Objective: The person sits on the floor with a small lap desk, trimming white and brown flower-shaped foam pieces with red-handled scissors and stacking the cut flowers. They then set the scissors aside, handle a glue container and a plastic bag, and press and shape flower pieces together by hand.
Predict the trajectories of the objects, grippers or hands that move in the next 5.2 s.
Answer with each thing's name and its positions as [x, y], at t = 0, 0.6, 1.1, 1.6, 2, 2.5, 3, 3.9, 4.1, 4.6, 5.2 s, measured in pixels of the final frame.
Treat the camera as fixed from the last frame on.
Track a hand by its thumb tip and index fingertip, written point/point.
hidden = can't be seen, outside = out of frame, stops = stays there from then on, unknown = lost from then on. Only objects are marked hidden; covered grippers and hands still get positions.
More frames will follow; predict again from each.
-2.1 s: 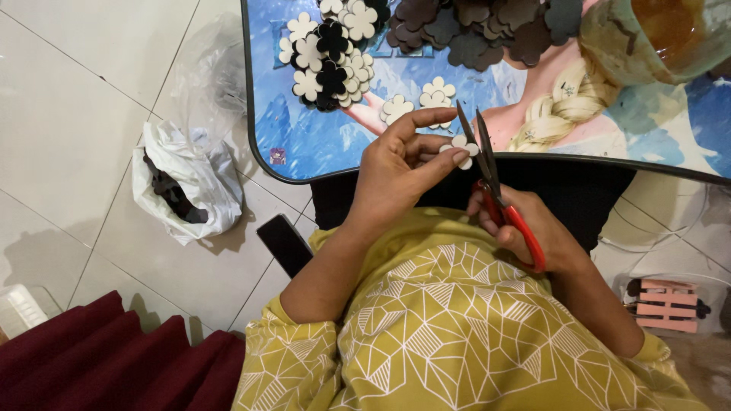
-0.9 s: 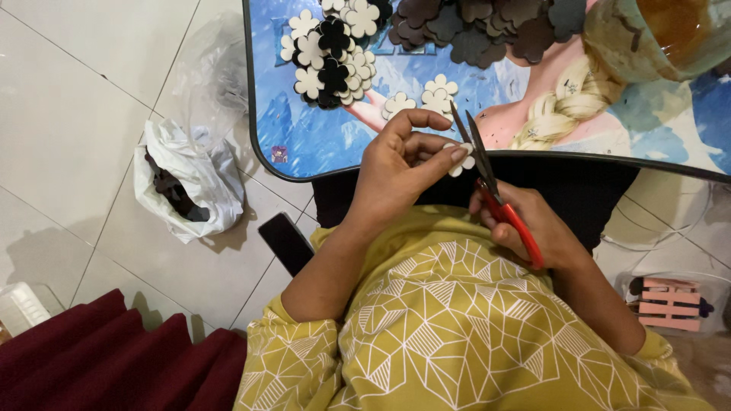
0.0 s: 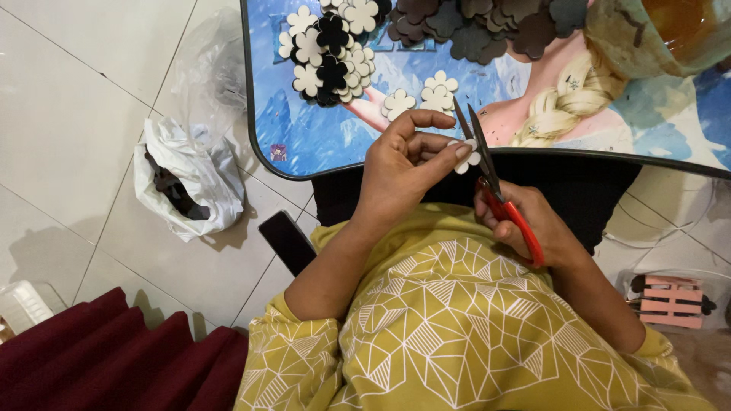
red-handled scissors: [492, 190] [493, 190] [490, 188] [493, 187] [504, 169] [502, 168] [497, 172] [483, 184] [480, 185] [483, 184] [500, 176]
white foam flower: [465, 155] [466, 156] [459, 156] [448, 152] [451, 125] [447, 121] [427, 116] [452, 137] [449, 138] [449, 136] [422, 128]
left hand: [460, 150]/[449, 125] [461, 151]/[452, 124] [456, 150]/[444, 121] [445, 144]/[435, 110] [439, 140]/[425, 85] [430, 129]/[422, 83] [428, 125]/[426, 102] [449, 144]/[437, 113] [447, 144]/[434, 112] [447, 142]/[434, 111] [425, 133]/[417, 104]
right hand: [500, 232]/[485, 214] [504, 234]/[482, 212] [501, 234]/[485, 214] [498, 226]/[488, 213] [518, 203]/[488, 202] [517, 200]/[486, 200] [507, 205]/[482, 201] [482, 224]/[471, 205] [482, 224]/[477, 213] [483, 221]/[483, 214] [503, 208]/[486, 207]

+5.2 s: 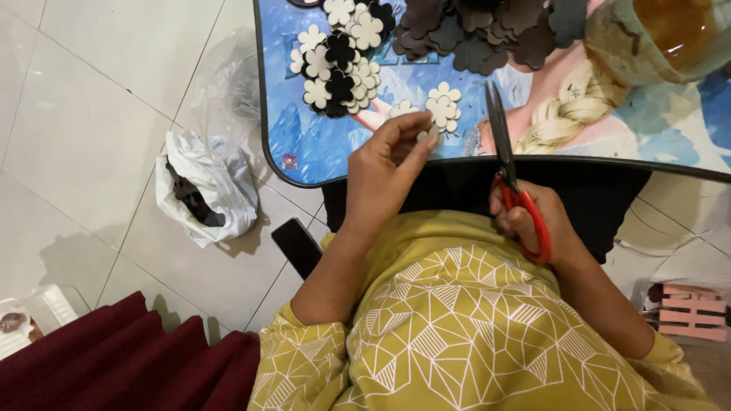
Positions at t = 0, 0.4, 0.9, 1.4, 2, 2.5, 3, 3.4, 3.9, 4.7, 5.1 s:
red-handled scissors: [509, 183] [505, 177] [508, 168] [505, 168] [503, 169] [500, 175] [500, 181] [498, 176] [502, 172] [498, 180] [499, 185]
black-backed white foam flower: [339, 87] [339, 87] [339, 87] [343, 89] [330, 89] [396, 114] [442, 128] [395, 118] [376, 116] [347, 112] [347, 112]
black-backed white foam flower: [340, 49] [340, 49] [340, 49] [340, 49] [340, 49] [340, 49] [340, 49] [340, 49] [339, 50] [432, 121] [446, 127]
left hand: [432, 142]/[424, 114] [354, 111]/[339, 86] [373, 95]/[345, 72] [369, 97]/[346, 73] [341, 91]/[338, 85] [384, 112]/[390, 98] [450, 158]/[435, 107] [391, 122]/[387, 99] [353, 58]/[341, 39] [435, 129]/[435, 94] [445, 131]/[440, 124]
right hand: [512, 215]/[496, 214] [505, 204]/[497, 213] [510, 193]/[500, 203] [505, 192]/[495, 202] [504, 195]/[494, 203] [504, 210]/[490, 206] [501, 212]/[488, 207] [500, 207]/[487, 204] [505, 203]/[489, 200] [502, 213]/[485, 206] [506, 223]/[481, 205]

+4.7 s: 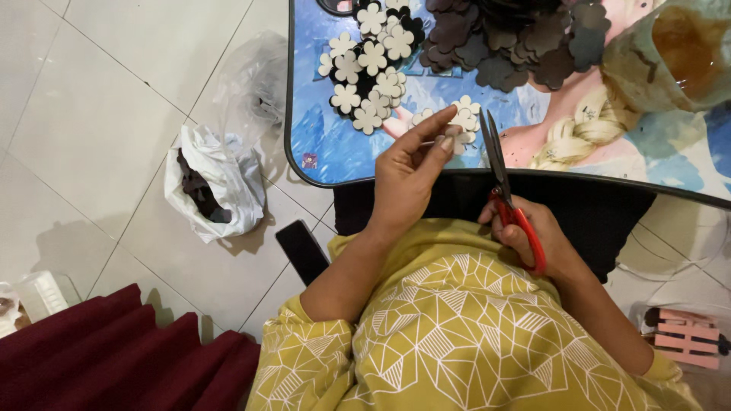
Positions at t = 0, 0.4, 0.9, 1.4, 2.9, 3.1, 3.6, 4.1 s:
black-backed white foam flower: [449, 135] [460, 142] [473, 157] [480, 167] [474, 166] [474, 165] [469, 162] [474, 159]
left hand: [448, 143]/[450, 111] [457, 146]/[452, 139] [469, 164]/[465, 149] [476, 172]/[471, 160] [471, 170]/[467, 154] [472, 169]/[468, 154] [466, 168]/[464, 149] [467, 166]/[463, 143]
right hand: [507, 230]/[489, 222] [512, 239]/[485, 222] [504, 245]/[478, 219] [502, 243]/[480, 221] [504, 244]/[489, 231] [504, 244]/[491, 232] [502, 243]/[494, 236] [508, 242]/[485, 223]

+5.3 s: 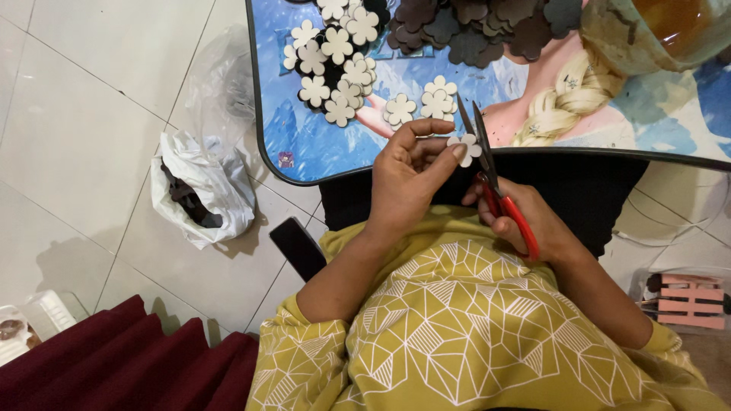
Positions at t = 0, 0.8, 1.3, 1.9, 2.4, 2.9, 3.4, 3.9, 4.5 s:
red-handled scissors: [491, 183] [493, 183] [492, 182] [570, 180] outside outside outside outside outside
black-backed white foam flower: [464, 150] [465, 149] [464, 149] [428, 116] hidden hidden hidden hidden hidden
left hand: [459, 152]/[452, 128] [459, 152]/[453, 136] [457, 151]/[452, 137] [429, 127]/[424, 97] [415, 107]/[417, 78] [406, 99]/[403, 69] [555, 33]/outside [553, 47]/[561, 5] [524, 80]/[533, 44]
right hand: [500, 226]/[473, 203] [494, 219]/[482, 208] [496, 221]/[486, 209] [545, 222]/[550, 192] [677, 212]/[681, 236] [694, 209]/[716, 230] [716, 139]/outside outside outside

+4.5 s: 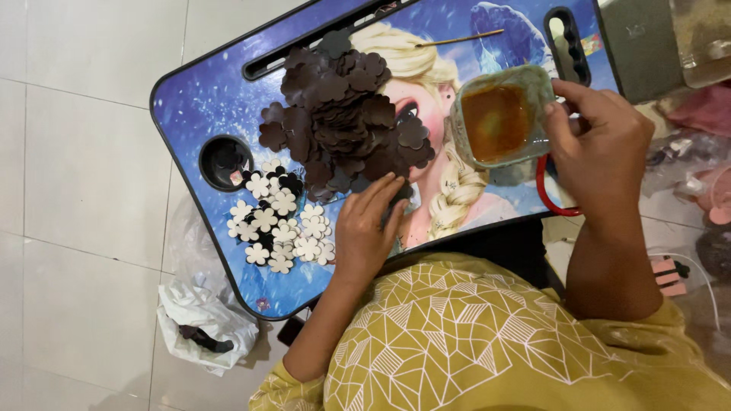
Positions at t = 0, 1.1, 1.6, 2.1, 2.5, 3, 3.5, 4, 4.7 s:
red-handled scissors: [551, 154] [551, 154] [557, 138] [476, 95] [478, 89] stops
green plastic glue container: [504, 116] [457, 137] [453, 134] [442, 136] [453, 134] [443, 124] [424, 121] [419, 115] [464, 124]
left hand: [404, 202]/[399, 180] [433, 177]/[429, 150] [430, 171]/[430, 146] [428, 178]/[431, 155] [433, 176]/[420, 145] [427, 164]/[411, 137] [431, 165]/[399, 126] [422, 160]/[394, 116] [433, 175]/[404, 122]
right hand: [554, 106]/[558, 87] [561, 162]/[594, 133] [568, 179]/[596, 158] [508, 120]/[515, 93] [536, 120]/[536, 91] [512, 155]/[524, 130] [508, 134]/[517, 121] [499, 134]/[513, 121] [497, 145]/[504, 125]

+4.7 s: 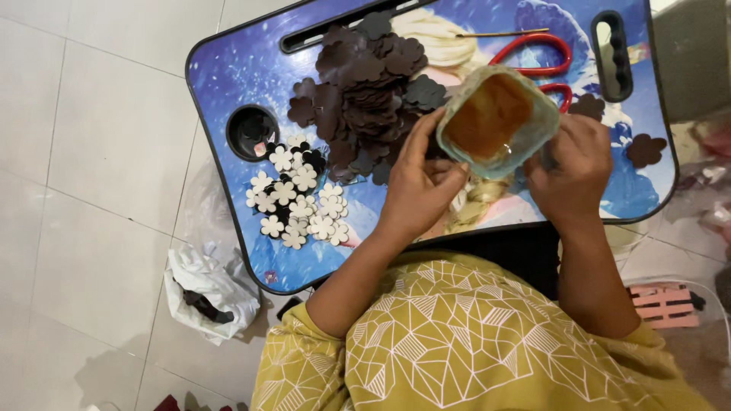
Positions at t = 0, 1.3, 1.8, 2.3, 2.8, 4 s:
green plastic glue container: [497, 121] [519, 130] [491, 110] [447, 118] [444, 107] [441, 101]
clear plastic bag of dark pieces: [702, 188] [702, 188] [702, 188] [702, 188] [702, 188] outside
left hand: [461, 166]/[438, 108] [476, 170]/[459, 105] [455, 160]/[432, 100] [412, 153]/[413, 135] [416, 144]/[411, 116] [401, 122]/[382, 84]
right hand: [530, 144]/[541, 123] [581, 164]/[572, 132] [543, 146]/[554, 105] [518, 213]/[542, 181] outside [720, 187]/outside

